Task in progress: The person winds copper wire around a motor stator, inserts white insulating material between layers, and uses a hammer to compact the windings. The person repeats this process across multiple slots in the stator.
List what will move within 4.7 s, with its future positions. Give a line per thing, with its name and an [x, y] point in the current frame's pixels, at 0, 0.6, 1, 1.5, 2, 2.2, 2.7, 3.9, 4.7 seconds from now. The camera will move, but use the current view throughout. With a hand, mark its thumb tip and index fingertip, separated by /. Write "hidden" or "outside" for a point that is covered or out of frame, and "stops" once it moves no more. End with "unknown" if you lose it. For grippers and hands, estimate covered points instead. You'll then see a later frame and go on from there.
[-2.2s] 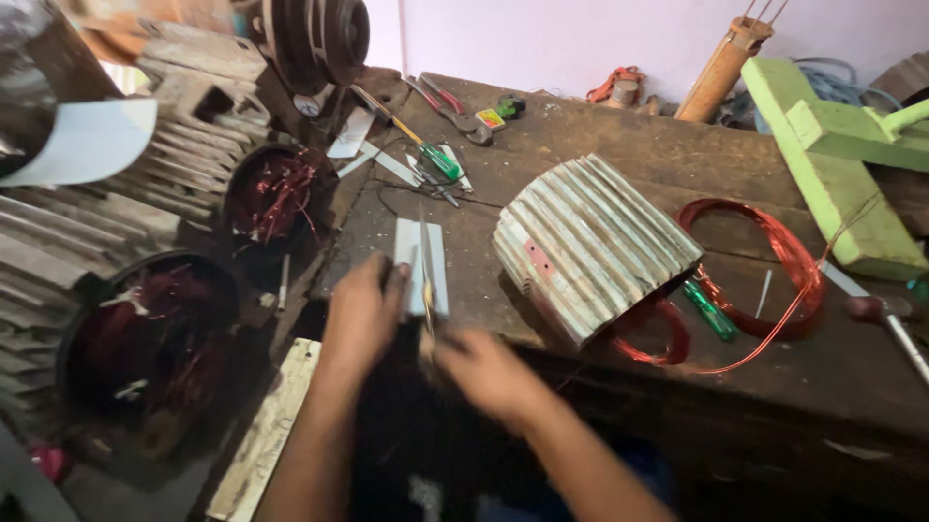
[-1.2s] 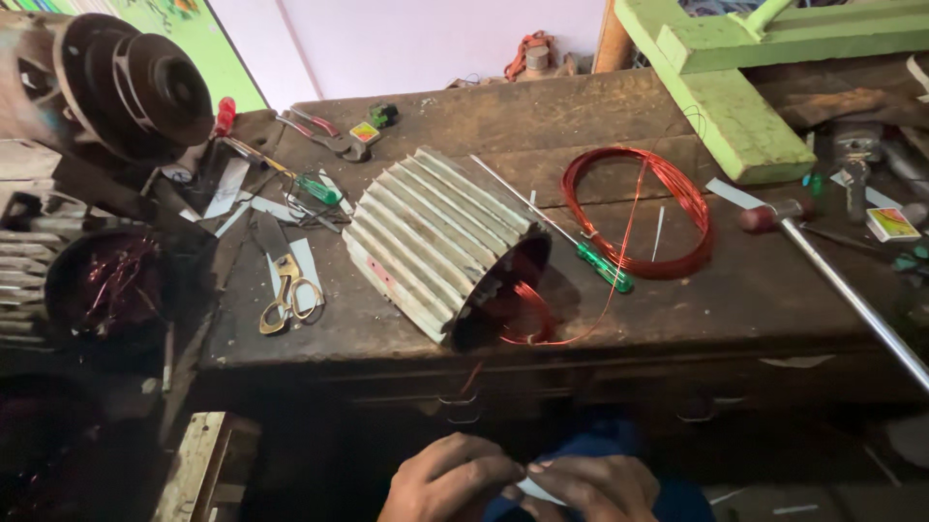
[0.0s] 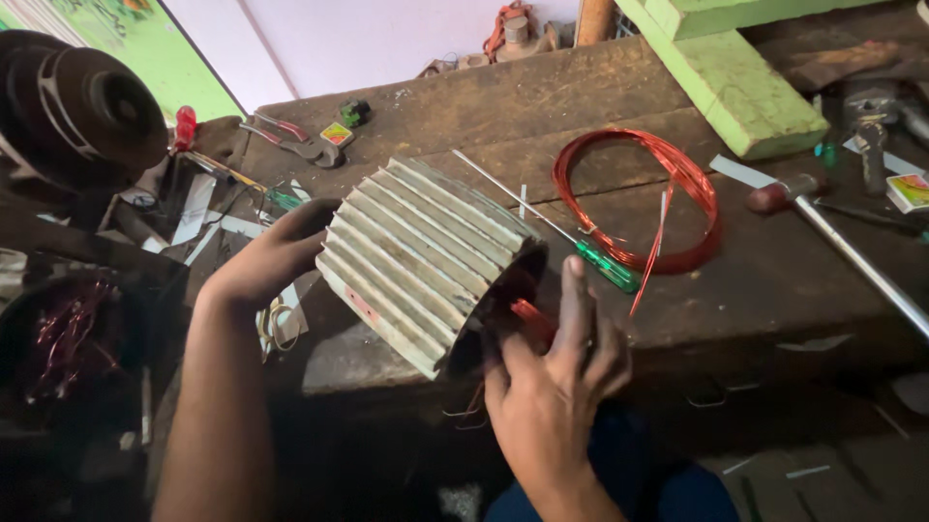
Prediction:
finned motor stator housing: [428, 265] [435, 274] [434, 274] [439, 278] [437, 280] [435, 283] [442, 296] [433, 296] [433, 286]
white insulation paper strip: hidden hidden hidden hidden [453, 409] [474, 414] [471, 432] [528, 384] [507, 365]
small tied copper wire coil: [528, 322] [533, 316] [529, 310] [536, 321] [543, 334] [543, 334] [543, 334] [543, 322] [555, 339]
left hand: [338, 237]/[347, 209] [382, 257]/[389, 235] [375, 228]/[391, 214] [365, 222]/[368, 200] [383, 251]/[394, 232] [398, 238]/[412, 224] [378, 251]/[388, 235] [385, 240]/[412, 227] [381, 248]/[394, 234]
right hand: [491, 354]/[497, 331] [490, 364]/[498, 337] [511, 371]/[528, 362] [507, 383]/[516, 361] [474, 426]/[477, 408] [501, 435]/[495, 411] [514, 454]/[498, 434] [501, 374]/[502, 341] [513, 377]/[526, 351]

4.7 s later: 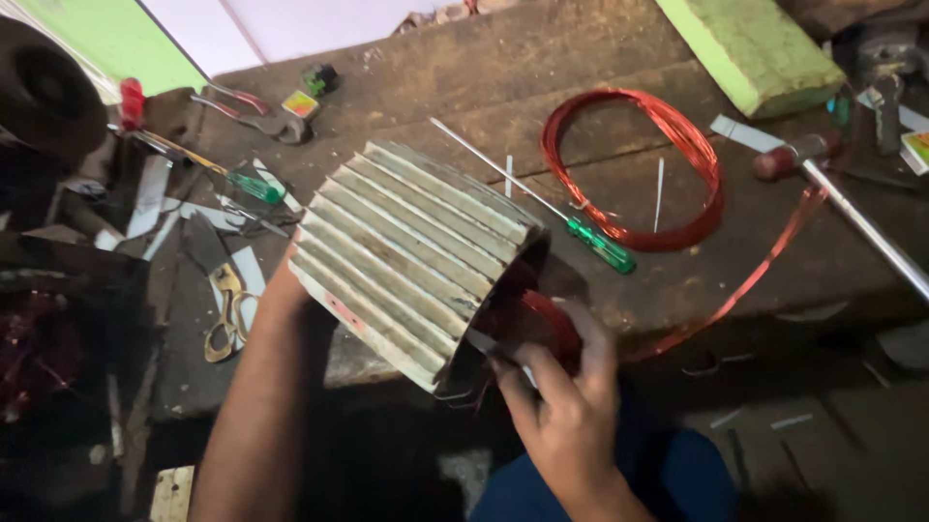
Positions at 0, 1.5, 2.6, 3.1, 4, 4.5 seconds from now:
finned motor stator housing: [417, 265] [427, 251] [423, 247] [474, 207] [460, 213] [440, 227]
small tied copper wire coil: [546, 323] [533, 288] [538, 272] [538, 272] hidden hidden
left hand: [358, 226]/[372, 210] [362, 218]/[365, 210] [312, 200]/[326, 196] [364, 95]/[405, 125] [430, 113]/[435, 98] [392, 105]/[399, 110]
right hand: [503, 365]/[516, 338] [490, 344]/[506, 293] [588, 320]/[606, 285] [612, 174]/[633, 137] [571, 226]/[579, 194] [563, 245]/[569, 215]

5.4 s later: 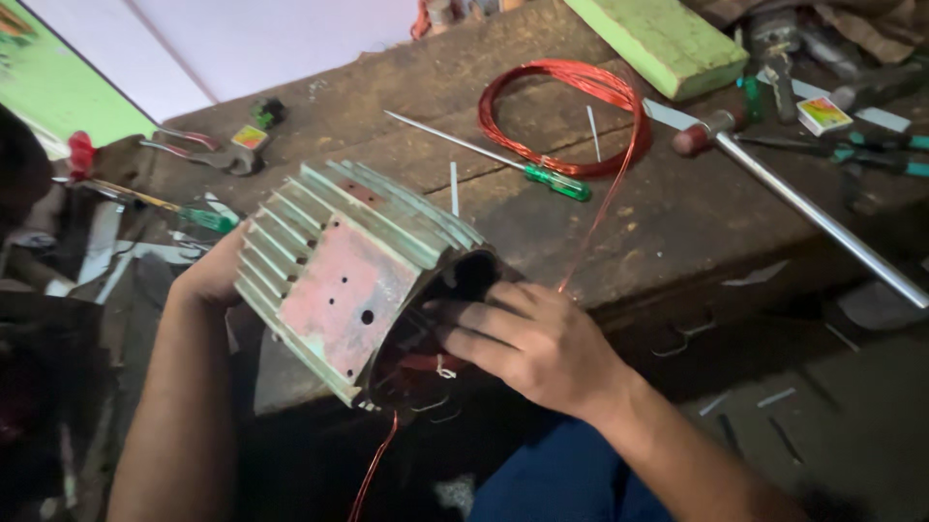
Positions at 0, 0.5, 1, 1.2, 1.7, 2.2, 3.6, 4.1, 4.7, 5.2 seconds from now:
finned motor stator housing: [363, 283] [363, 282] [373, 276] [373, 275] [363, 279] [350, 288] [360, 284] [356, 277] [340, 288] [356, 288]
small tied copper wire coil: [431, 360] [428, 360] [451, 342] [456, 337] [450, 342] [442, 345] [449, 338] [446, 334] [441, 342] [449, 346]
left hand: [297, 240]/[315, 216] [332, 204]/[349, 190] [321, 214]/[331, 201] [317, 233]/[328, 216] [310, 251]/[327, 219] [302, 266]/[317, 232] [307, 208]/[321, 190] [260, 211]/[266, 194] [293, 233]/[305, 224] [312, 229]/[324, 228]
right hand: [475, 356]/[453, 339] [464, 351]/[452, 337] [492, 333]/[496, 298] [473, 351]/[469, 319] [452, 358]/[445, 321] [444, 358]/[440, 303] [432, 342]/[424, 322] [427, 342]/[417, 304] [428, 321]/[440, 294] [441, 351]/[456, 318]

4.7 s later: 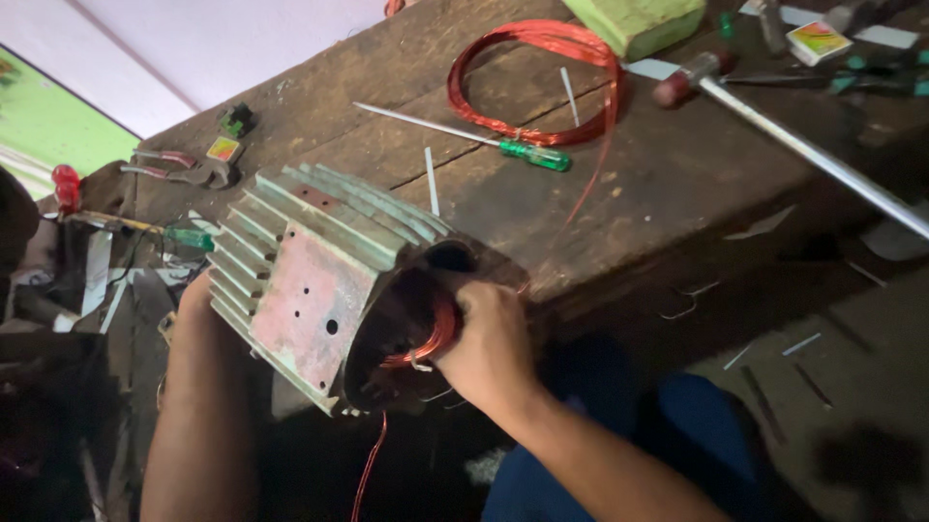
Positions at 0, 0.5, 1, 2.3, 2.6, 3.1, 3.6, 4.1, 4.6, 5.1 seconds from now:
finned motor stator housing: [334, 287] [351, 285] [372, 271] [357, 283] [354, 282] [366, 277] [360, 277] stops
small tied copper wire coil: [428, 334] [437, 337] [447, 328] [429, 351] [426, 352] [431, 349] [417, 355] [415, 359] [413, 356] [405, 359]
left hand: [280, 238]/[292, 227] [298, 231]/[311, 229] [301, 237]/[314, 224] [308, 214]/[331, 187] [304, 206]/[334, 184] [311, 230]/[325, 216] [314, 213]/[334, 193] [302, 214]/[323, 193] [303, 213]/[314, 207] [323, 205]/[338, 198]
right hand: [411, 315]/[421, 286] [430, 343]/[440, 307] [449, 348]/[455, 308] [465, 361]/[444, 313] [453, 372]/[449, 332] [460, 299]/[463, 282] [459, 343]/[446, 318] [488, 353]/[446, 354] [448, 376]/[441, 350] [431, 334]/[441, 297]

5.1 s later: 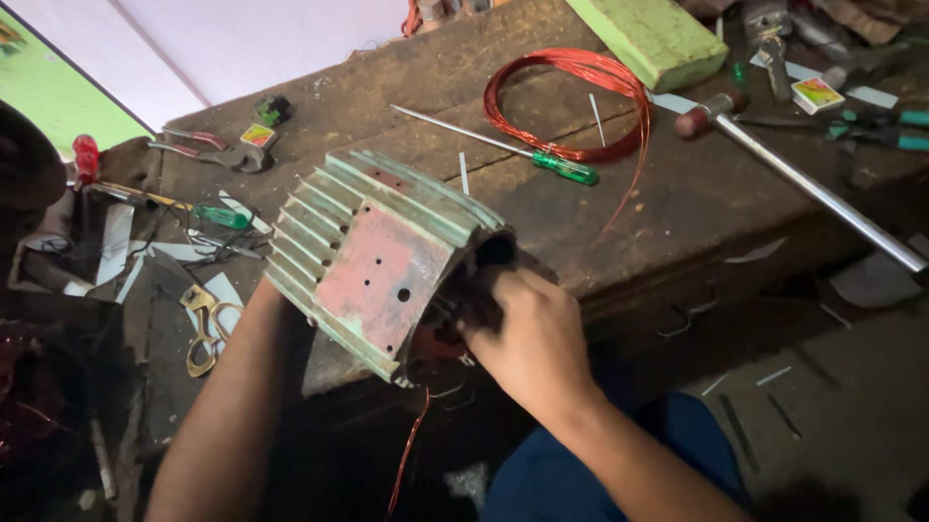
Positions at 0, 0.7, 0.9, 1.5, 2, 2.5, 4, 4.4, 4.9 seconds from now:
finned motor stator housing: [388, 267] [386, 269] [388, 271] [446, 225] [451, 223] [396, 259] [372, 278] [374, 277] [383, 275]
small tied copper wire coil: [443, 344] [461, 332] [462, 332] hidden hidden [466, 317] [461, 326] stops
left hand: [363, 197]/[377, 192] [347, 212]/[358, 203] [346, 216]/[354, 201] [382, 211]/[400, 175] [368, 196]/[393, 185] [364, 208]/[387, 189] [334, 214]/[351, 202] [339, 217]/[355, 208] [352, 205]/[371, 193]
right hand: [468, 322]/[481, 288] [503, 333]/[491, 283] [494, 342]/[492, 292] [526, 312]/[521, 298] [532, 312]/[540, 295] [479, 322]/[510, 289] [452, 343]/[462, 299] [475, 326]/[485, 287] [476, 341]/[485, 303]

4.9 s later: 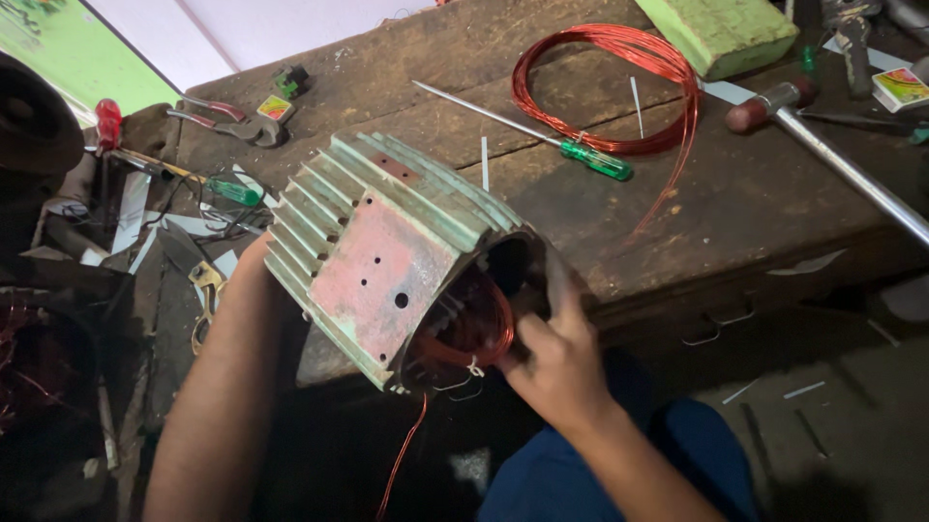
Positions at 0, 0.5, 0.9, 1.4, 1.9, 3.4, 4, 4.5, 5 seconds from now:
finned motor stator housing: [396, 261] [384, 264] [383, 268] [386, 257] [396, 239] stops
long green-handled screwdriver: [540, 136] [540, 136] [540, 136] [540, 136] [540, 136] [694, 463] [603, 381] [704, 357] [718, 478]
left hand: [367, 186]/[388, 173] [346, 194]/[364, 180] [336, 198]/[354, 180] [340, 207]/[356, 186] [337, 195]/[350, 179] [350, 208]/[375, 192] [331, 205]/[351, 189] [345, 196]/[366, 180] [345, 197]/[363, 182]
right hand: [487, 343]/[499, 304] [493, 344]/[505, 326] [471, 327]/[494, 296] [467, 328]/[514, 304] [495, 341]/[501, 317] [828, 490]/[813, 453] [769, 493]/[684, 473] outside/[870, 462] [736, 478]/[784, 483]

